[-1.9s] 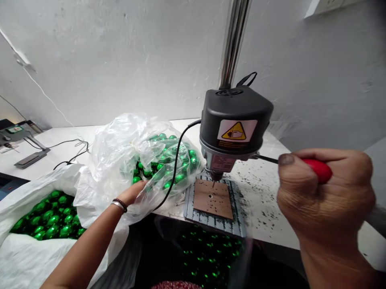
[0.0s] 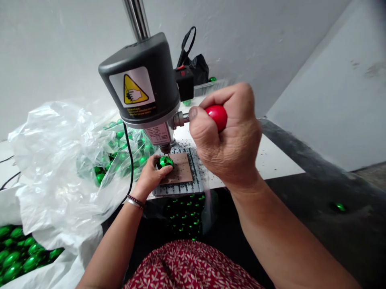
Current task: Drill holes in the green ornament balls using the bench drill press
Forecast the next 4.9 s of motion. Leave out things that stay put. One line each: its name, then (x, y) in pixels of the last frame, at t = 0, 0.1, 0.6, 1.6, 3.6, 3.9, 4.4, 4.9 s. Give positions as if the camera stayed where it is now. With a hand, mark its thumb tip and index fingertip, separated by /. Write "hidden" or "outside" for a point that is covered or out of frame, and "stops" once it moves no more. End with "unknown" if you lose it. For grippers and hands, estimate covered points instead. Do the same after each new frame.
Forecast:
drill press lever with red knob: (215, 118) (216, 118) (217, 117) (218, 149) (222, 104) (217, 105) stops
green ornament ball: (166, 164) (168, 164) (173, 164) (175, 165) hidden hidden hidden hidden
green ornament ball: hidden hidden hidden hidden (127, 169) (157, 171) (166, 166) (171, 165)
left hand: (171, 166)/(164, 158) (173, 168)/(166, 157) (180, 172)/(175, 157) (181, 173)/(176, 158) (131, 173)/(123, 158) (153, 167)/(156, 159) (170, 172)/(165, 157) (174, 170)/(170, 156)
right hand: (194, 105)/(198, 111) (194, 106)/(199, 111) (192, 106)/(198, 112) (197, 139)/(202, 143) (193, 99)/(204, 102) (192, 96)/(202, 100) (192, 95)/(200, 101) (194, 95)/(201, 104)

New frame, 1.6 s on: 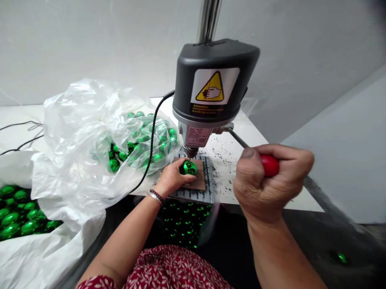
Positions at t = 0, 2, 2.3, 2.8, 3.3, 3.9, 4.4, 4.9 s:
drill press lever with red knob: (267, 165) (292, 121) (287, 121) (288, 121) (289, 123) (289, 122) (286, 137) (277, 155)
green ornament ball: hidden (147, 161) (173, 170) (180, 167) (185, 168) (184, 166) (188, 168) (189, 169)
left hand: (194, 178)/(191, 162) (153, 166)/(144, 149) (171, 165)/(172, 158) (183, 174)/(181, 158) (188, 174)/(186, 159) (188, 172)/(186, 160) (192, 177)/(190, 158) (191, 178)/(191, 160)
right hand: (243, 150)/(247, 155) (260, 108)/(264, 114) (264, 105)/(264, 112) (266, 104)/(263, 112) (268, 105)/(262, 115) (268, 104)/(263, 115) (258, 120)/(261, 127) (252, 140)/(257, 145)

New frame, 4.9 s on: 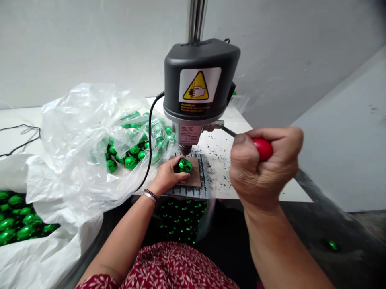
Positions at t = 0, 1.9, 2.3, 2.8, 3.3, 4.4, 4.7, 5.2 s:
drill press lever with red knob: (261, 149) (275, 103) (272, 106) (273, 107) (274, 115) (246, 166) (266, 134) (276, 91)
green ornament ball: hidden hidden (173, 165) (178, 164) (183, 165) (183, 166) (183, 166) (190, 211)
right hand: (239, 136)/(244, 140) (247, 87)/(250, 100) (247, 92)/(250, 103) (250, 93)/(253, 104) (251, 104)/(253, 110) (232, 152)/(234, 157) (249, 121)/(247, 126) (246, 80)/(252, 93)

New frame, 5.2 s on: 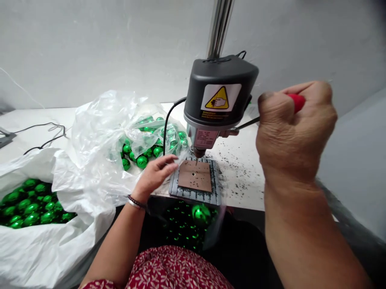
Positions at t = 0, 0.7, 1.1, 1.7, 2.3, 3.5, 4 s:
drill press lever with red knob: (294, 103) (293, 115) (292, 115) (291, 120) (291, 122) (288, 134) (284, 143)
green ornament ball: hidden (164, 160) (172, 162) (184, 173) (186, 169) (194, 169) (195, 170)
left hand: (175, 165)/(177, 159) (167, 164)/(167, 155) (175, 167)/(172, 152) (191, 179)/(184, 166) (192, 176)/(183, 162) (199, 177)/(195, 161) (199, 178)/(197, 162)
right hand: (265, 92)/(270, 104) (266, 100)/(268, 111) (264, 102)/(268, 112) (267, 105)/(268, 115) (270, 105)/(267, 116) (263, 120)/(265, 126) (260, 130)/(263, 133)

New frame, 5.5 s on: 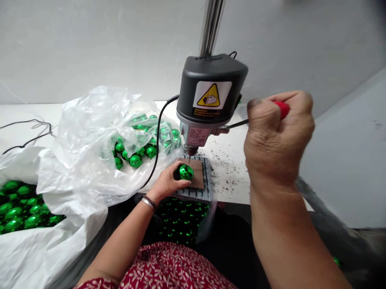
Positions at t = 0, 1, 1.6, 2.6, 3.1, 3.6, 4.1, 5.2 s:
drill press lever with red knob: (279, 110) (279, 116) (274, 121) (273, 125) (270, 125) (270, 125) (270, 125) (274, 85)
green ornament ball: hidden (140, 154) (175, 171) (175, 170) (178, 167) (180, 167) (180, 166) (184, 165)
left hand: (189, 183)/(188, 167) (147, 159)/(140, 150) (185, 180)/(177, 161) (176, 180)/(178, 161) (184, 166)/(180, 163) (183, 165)/(182, 159) (184, 170)/(182, 159) (189, 171)/(185, 160)
right hand: (256, 98)/(257, 108) (254, 105)/(257, 113) (252, 105)/(254, 115) (252, 110)/(253, 118) (252, 110)/(253, 119) (255, 109)/(250, 118) (257, 107)/(250, 119) (245, 76)/(265, 90)

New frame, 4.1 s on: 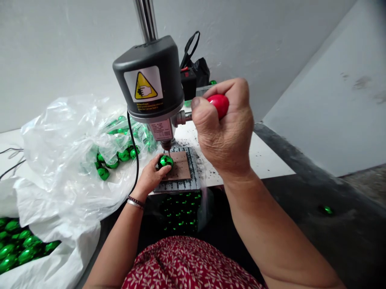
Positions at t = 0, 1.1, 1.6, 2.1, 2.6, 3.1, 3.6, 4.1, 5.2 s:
drill press lever with red knob: (217, 106) (214, 63) (213, 60) (220, 123) (216, 138) (212, 152) (220, 90) (223, 91) (220, 94)
green ornament ball: (165, 163) (169, 161) (172, 162) (173, 163) (173, 162) (173, 161) (171, 175) hidden hidden
left hand: (169, 166)/(166, 155) (174, 165)/(169, 155) (177, 168)/(173, 155) (177, 169)/(173, 156) (177, 170)/(174, 157) (178, 170)/(174, 157) (176, 188)/(173, 168) (132, 158)/(135, 153) (161, 166)/(160, 156)
right hand: (195, 92)/(201, 103) (188, 60)/(206, 70) (190, 54)/(207, 67) (205, 116)/(205, 123) (201, 131)/(196, 131) (199, 143)/(196, 143) (205, 81)/(206, 96) (201, 85)/(204, 94) (199, 83)/(203, 93)

